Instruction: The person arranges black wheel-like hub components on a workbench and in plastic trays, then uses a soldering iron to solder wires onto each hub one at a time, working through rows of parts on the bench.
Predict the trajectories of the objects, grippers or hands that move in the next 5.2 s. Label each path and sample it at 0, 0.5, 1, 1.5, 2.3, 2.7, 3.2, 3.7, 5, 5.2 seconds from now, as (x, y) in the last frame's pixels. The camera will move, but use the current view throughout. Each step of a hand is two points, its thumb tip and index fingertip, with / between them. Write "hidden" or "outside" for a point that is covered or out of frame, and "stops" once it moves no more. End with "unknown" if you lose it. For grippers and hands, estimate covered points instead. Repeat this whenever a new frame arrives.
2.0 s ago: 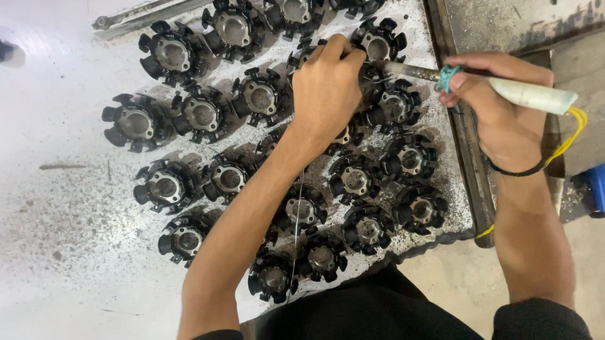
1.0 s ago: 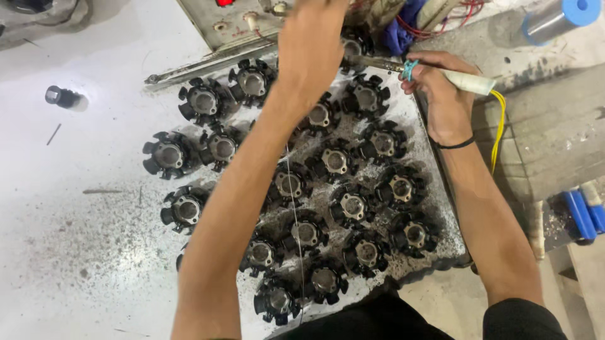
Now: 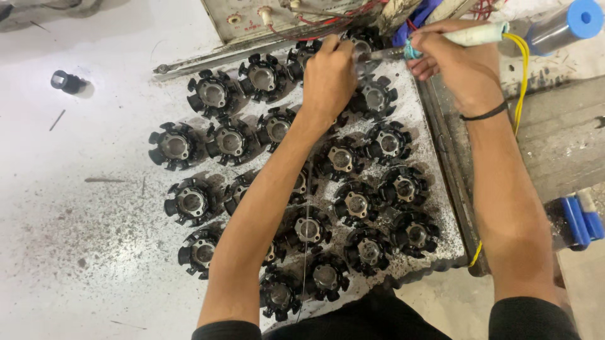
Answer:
soldering iron with white handle: (433, 43) (385, 77) (386, 77) (378, 42) (401, 135) (394, 111) (425, 201) (416, 196) (436, 249) (443, 281)
thin solder wire: (308, 189) (280, 188) (285, 197) (287, 198) (275, 230) (280, 233) (284, 274) (288, 280) (298, 310) (291, 314)
left hand: (347, 59)/(349, 51) (288, 74)/(295, 65) (293, 78)/(297, 72) (302, 75)/(306, 62) (305, 125)/(313, 118) (310, 125)/(317, 114) (316, 182)/(324, 169) (324, 185)/(332, 171) (337, 224)/(343, 211) (323, 261)/(331, 243)
right hand: (426, 39)/(420, 38) (375, 72)/(368, 63) (375, 73)/(368, 64) (362, 39)/(358, 40) (391, 127)/(384, 118) (378, 108)/(374, 102) (421, 198)/(414, 185) (396, 185)/(397, 175) (421, 242)/(422, 225) (441, 278)/(431, 257)

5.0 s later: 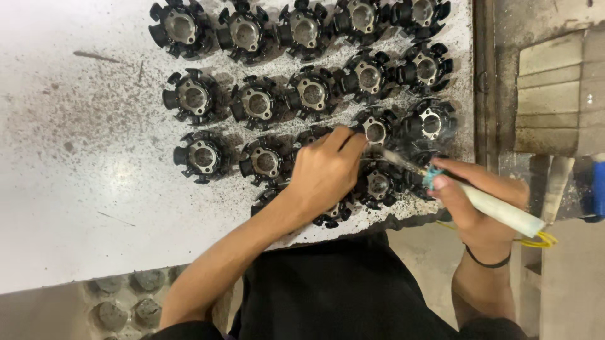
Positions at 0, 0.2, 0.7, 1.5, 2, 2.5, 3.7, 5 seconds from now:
soldering iron with white handle: (454, 189) (451, 225) (444, 259) (461, 252) (406, 270) (393, 271) (400, 206) (402, 136)
thin solder wire: (295, 232) (287, 235) (267, 243) (265, 245) (238, 252) (247, 251) hidden (238, 241)
left hand: (349, 154)/(359, 140) (330, 187)/(342, 167) (348, 206)/(359, 193) (340, 208)/(352, 195) (299, 233)/(313, 214) (317, 233)/(323, 215) (301, 182)/(305, 165) (292, 123)/(298, 110)
right hand: (440, 178)/(443, 164) (450, 221)/(443, 202) (440, 250)/(438, 234) (452, 238)/(452, 223) (395, 264)/(400, 246) (375, 263)/(381, 243) (389, 200)/(397, 184) (395, 129)/(396, 119)

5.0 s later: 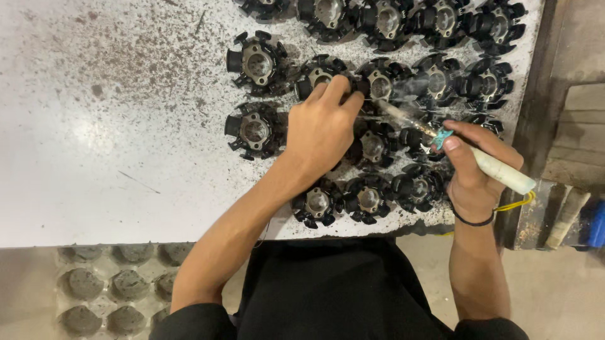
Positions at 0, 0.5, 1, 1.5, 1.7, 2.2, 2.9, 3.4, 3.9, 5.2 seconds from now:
soldering iron with white handle: (458, 147) (462, 134) (497, 103) (475, 65) (472, 61) (481, 27) outside outside outside outside
thin solder wire: (268, 225) (285, 223) (279, 226) (292, 186) (293, 186) (297, 181) (288, 137) (295, 141) (302, 137) (280, 137)
left hand: (345, 113)/(356, 101) (356, 112)/(361, 103) (358, 100)/(372, 87) (354, 47)/(360, 34) (357, 52)/(366, 36) (365, 36)/(373, 20) outside outside outside outside
right hand: (455, 140)/(453, 130) (445, 118)/(447, 110) (495, 90)/(479, 81) (478, 65)/(469, 46) (476, 60)/(465, 44) (488, 20)/(470, 15) outside outside outside outside

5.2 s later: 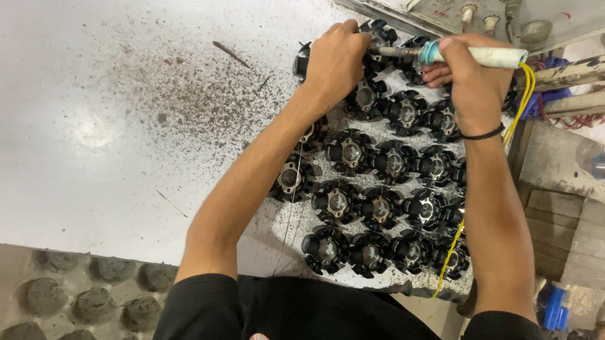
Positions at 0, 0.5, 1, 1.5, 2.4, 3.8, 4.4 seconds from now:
soldering iron with white handle: (449, 54) (435, 121) (430, 134) (440, 110) (415, 196) (395, 257) (397, 251)
thin solder wire: (295, 184) (271, 197) (271, 209) (276, 212) (257, 255) hidden hidden
left hand: (353, 57)/(360, 48) (339, 86)/(349, 85) (337, 103)/(347, 94) (342, 102)/(351, 91) (320, 164)/(331, 155) (305, 218)/(321, 204) (312, 217)/(322, 208)
right hand: (448, 42)/(437, 47) (443, 112)/(435, 101) (429, 132)/(425, 117) (438, 95)/(429, 98) (416, 194)/(415, 179) (392, 254)/(397, 240) (393, 241)/(398, 230)

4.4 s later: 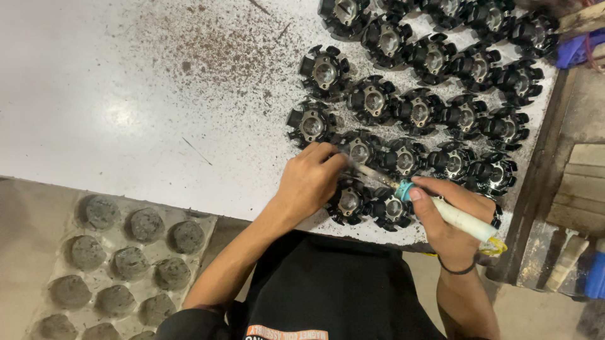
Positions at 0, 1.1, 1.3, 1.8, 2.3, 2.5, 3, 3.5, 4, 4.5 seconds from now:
soldering iron with white handle: (422, 200) (403, 268) (405, 268) (434, 251) (452, 185) (462, 166) (415, 56) (408, 50) (412, 29) (399, 111)
thin solder wire: hidden hidden hidden (309, 198) (238, 166) (242, 171) (242, 181) (245, 177) (244, 186) (302, 89)
left hand: (333, 171)/(343, 161) (319, 221)/(330, 210) (323, 221)/(333, 209) (281, 200)/(295, 194) outside (328, 19)/outside (312, 29)/(323, 15) (323, 28)/(326, 24) (331, 22)/(331, 15) (293, 87)/(306, 73)
right hand: (418, 190)/(423, 179) (399, 261)/(404, 247) (397, 258)/(403, 244) (435, 244)/(430, 228) (455, 194)/(458, 175) (460, 166)/(466, 147) (409, 61)/(414, 38) (403, 51)/(407, 31) (402, 26)/(402, 14) (397, 112)/(401, 92)

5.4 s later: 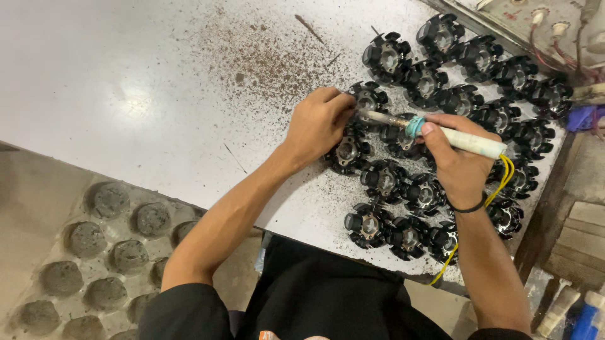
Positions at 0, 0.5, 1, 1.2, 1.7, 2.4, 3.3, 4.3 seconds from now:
soldering iron with white handle: (431, 132) (413, 197) (398, 214) (397, 211) (396, 216) outside (575, 321) (561, 313)
thin solder wire: hidden hidden hidden hidden (333, 169) (421, 311) (403, 291) (458, 305)
scraper knife with taped handle: (558, 312) (558, 312) (558, 312) (558, 312) (558, 312) (558, 312) (558, 312) (454, 275)
left hand: (352, 111)/(353, 103) (315, 162)/(330, 152) (313, 176)/(326, 166) (314, 177)/(328, 166) (326, 171)/(330, 163) (414, 308)/(415, 309) (400, 289)/(399, 287) (452, 302)/(455, 299)
right hand: (429, 126)/(429, 117) (412, 198)/(416, 181) (400, 213)/(406, 196) (396, 209)/(406, 193) (392, 209)/(401, 192) (524, 317)/(535, 314) (518, 306)/(533, 304) (440, 293)/(460, 293)

